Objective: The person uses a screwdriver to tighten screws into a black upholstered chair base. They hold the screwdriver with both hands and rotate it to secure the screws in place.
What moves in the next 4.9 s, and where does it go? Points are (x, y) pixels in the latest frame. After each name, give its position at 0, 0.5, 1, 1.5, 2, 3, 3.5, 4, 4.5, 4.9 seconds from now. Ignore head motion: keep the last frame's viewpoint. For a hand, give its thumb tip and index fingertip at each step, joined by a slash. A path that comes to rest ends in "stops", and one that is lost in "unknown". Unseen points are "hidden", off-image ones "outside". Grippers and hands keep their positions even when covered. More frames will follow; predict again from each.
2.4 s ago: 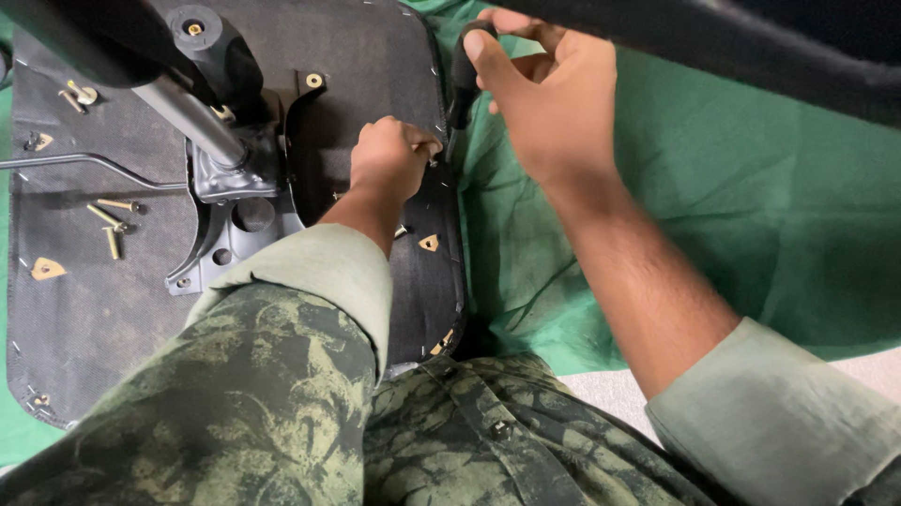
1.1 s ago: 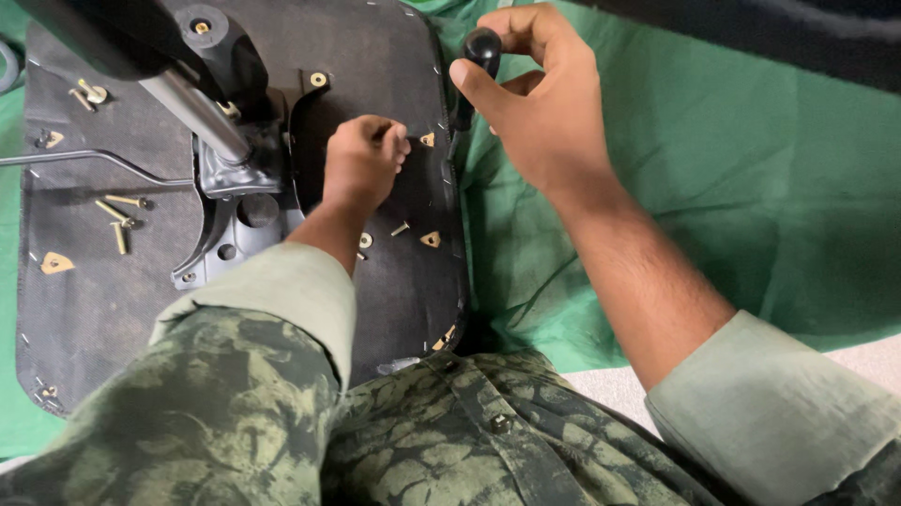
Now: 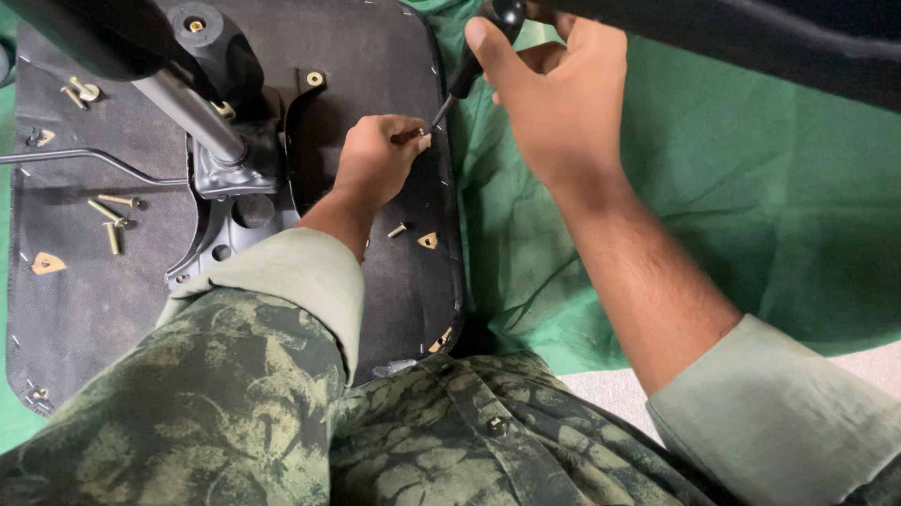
black-handled screwdriver: (467, 73) (458, 71) (452, 72) (450, 76) (438, 69) (446, 73) (449, 76) (438, 78) (441, 76) (443, 73)
right hand: (473, 31)/(497, 14) (467, 33)/(483, 30) (463, 43)/(478, 32) (456, 46)/(481, 23) (443, 51)/(454, 19) (440, 40)/(459, 20) (448, 34)/(456, 16) (419, 56)/(440, 18) (424, 49)/(441, 34) (444, 34)/(455, 14)

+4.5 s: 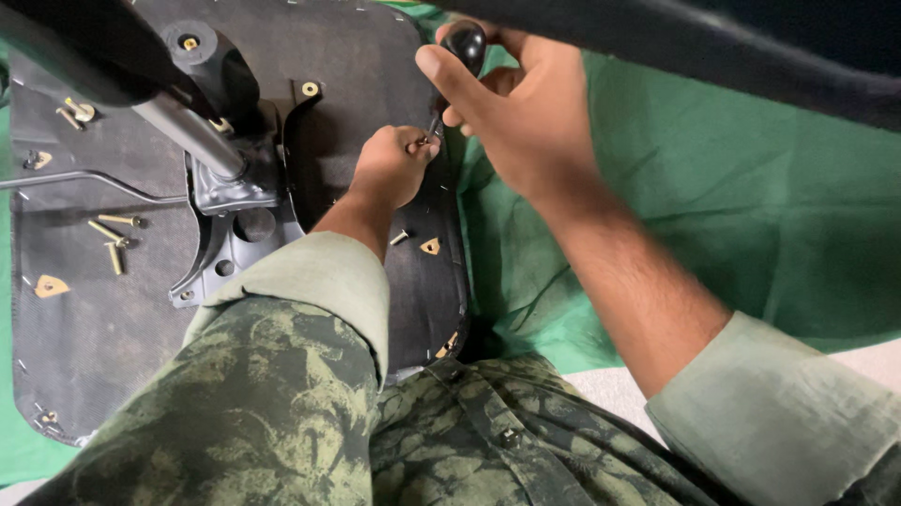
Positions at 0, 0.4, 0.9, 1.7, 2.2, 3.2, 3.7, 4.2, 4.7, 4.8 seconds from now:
right hand: (433, 63)/(448, 47) (452, 48)/(461, 28) (448, 56)/(454, 35) (439, 58)/(452, 28) (446, 61)/(451, 44) (444, 56)/(457, 25) (452, 47)/(461, 33) (446, 51)/(453, 34) (443, 56)/(455, 21) (440, 58)/(455, 19)

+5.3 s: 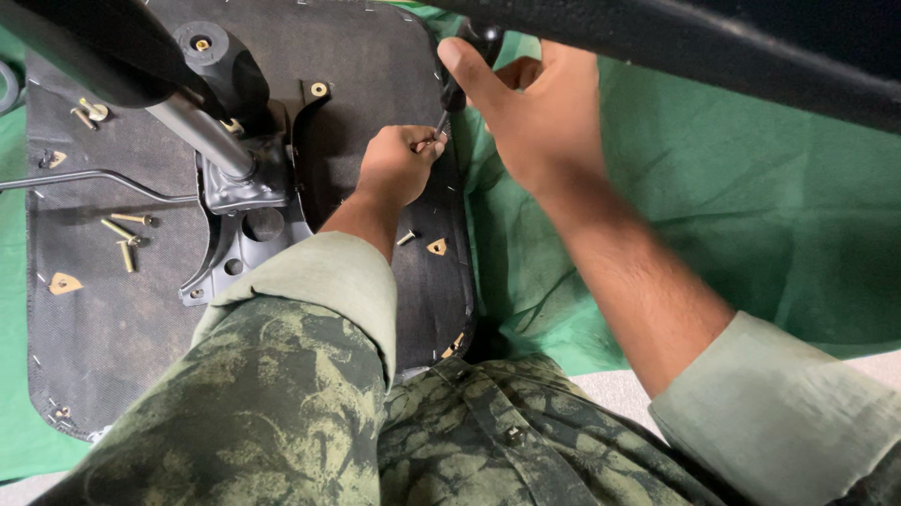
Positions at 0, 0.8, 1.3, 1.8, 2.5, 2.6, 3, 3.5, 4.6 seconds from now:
right hand: (448, 51)/(469, 23) (457, 64)/(459, 28) (453, 58)/(459, 27) (451, 58)/(462, 33) (454, 50)/(465, 51) (458, 44)/(466, 42) (465, 40)/(479, 36) (443, 65)/(469, 16) (473, 49)/(477, 47)

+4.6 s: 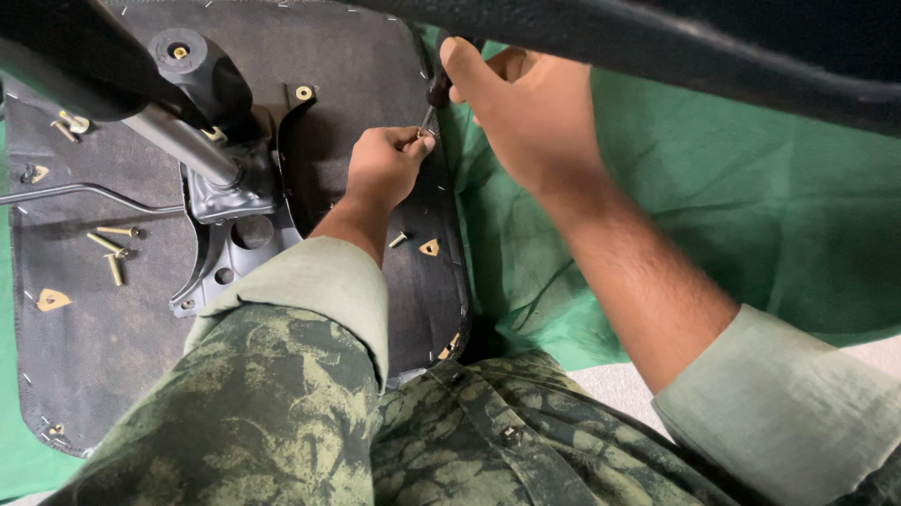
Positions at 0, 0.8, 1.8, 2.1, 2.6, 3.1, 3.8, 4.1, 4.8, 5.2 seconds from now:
right hand: (453, 50)/(458, 48) (441, 54)/(452, 39) (462, 67)/(460, 59) (436, 63)/(452, 43) (436, 66)/(453, 42) (436, 72)/(446, 46) (427, 69)/(439, 33) (436, 64)/(442, 35) (443, 65)/(441, 43) (444, 69)/(454, 60)

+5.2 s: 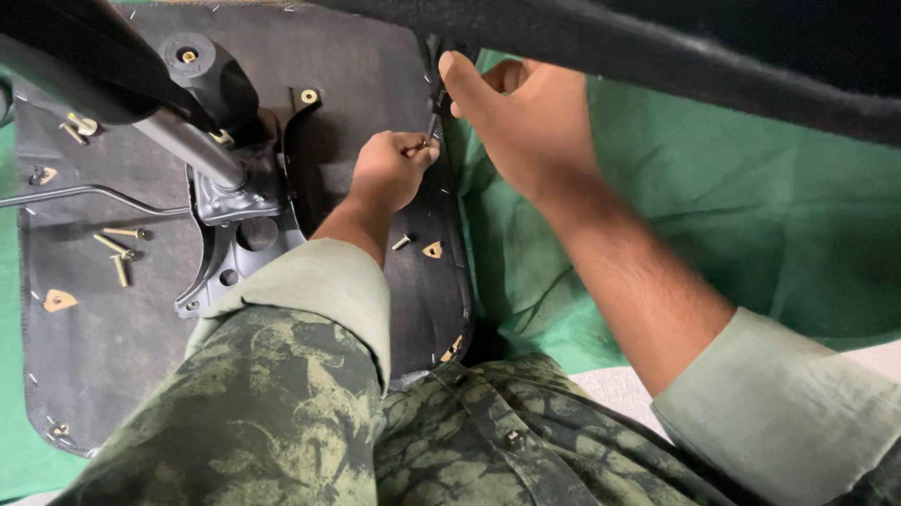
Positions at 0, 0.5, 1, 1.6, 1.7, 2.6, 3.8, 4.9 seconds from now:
left hand: (431, 154)/(430, 153) (431, 148)/(434, 144) stops
right hand: (449, 70)/(459, 62) (450, 57)/(452, 33) (457, 47)/(451, 26) (439, 57)/(454, 58) (450, 57)/(458, 60) (448, 62)/(458, 69) (440, 66)/(453, 44) (442, 60)/(457, 45)

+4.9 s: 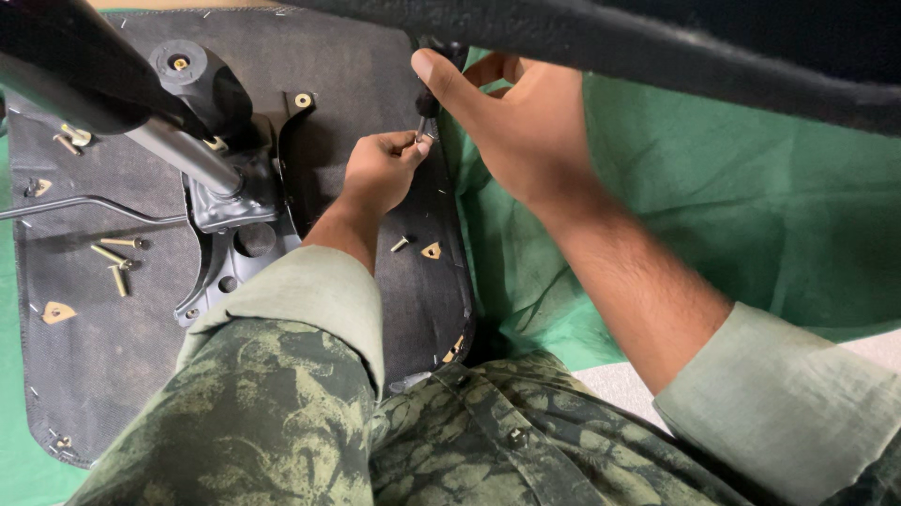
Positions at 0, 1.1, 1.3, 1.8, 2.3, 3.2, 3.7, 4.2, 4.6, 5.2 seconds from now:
left hand: (426, 144)/(426, 141) (431, 152)/(433, 144) (430, 156)/(430, 152) (433, 162)/(432, 146) (433, 150)/(428, 147) (431, 150)/(426, 142) (432, 143)/(431, 138) (432, 153)/(432, 142) stops
right hand: (425, 64)/(440, 49) (429, 62)/(444, 55) (440, 64)/(450, 58) (436, 64)/(447, 49) (433, 70)/(441, 49) (438, 68)/(443, 65) (427, 69)/(439, 57) (425, 75)/(438, 75) (434, 63)/(442, 77) (422, 74)/(438, 42)

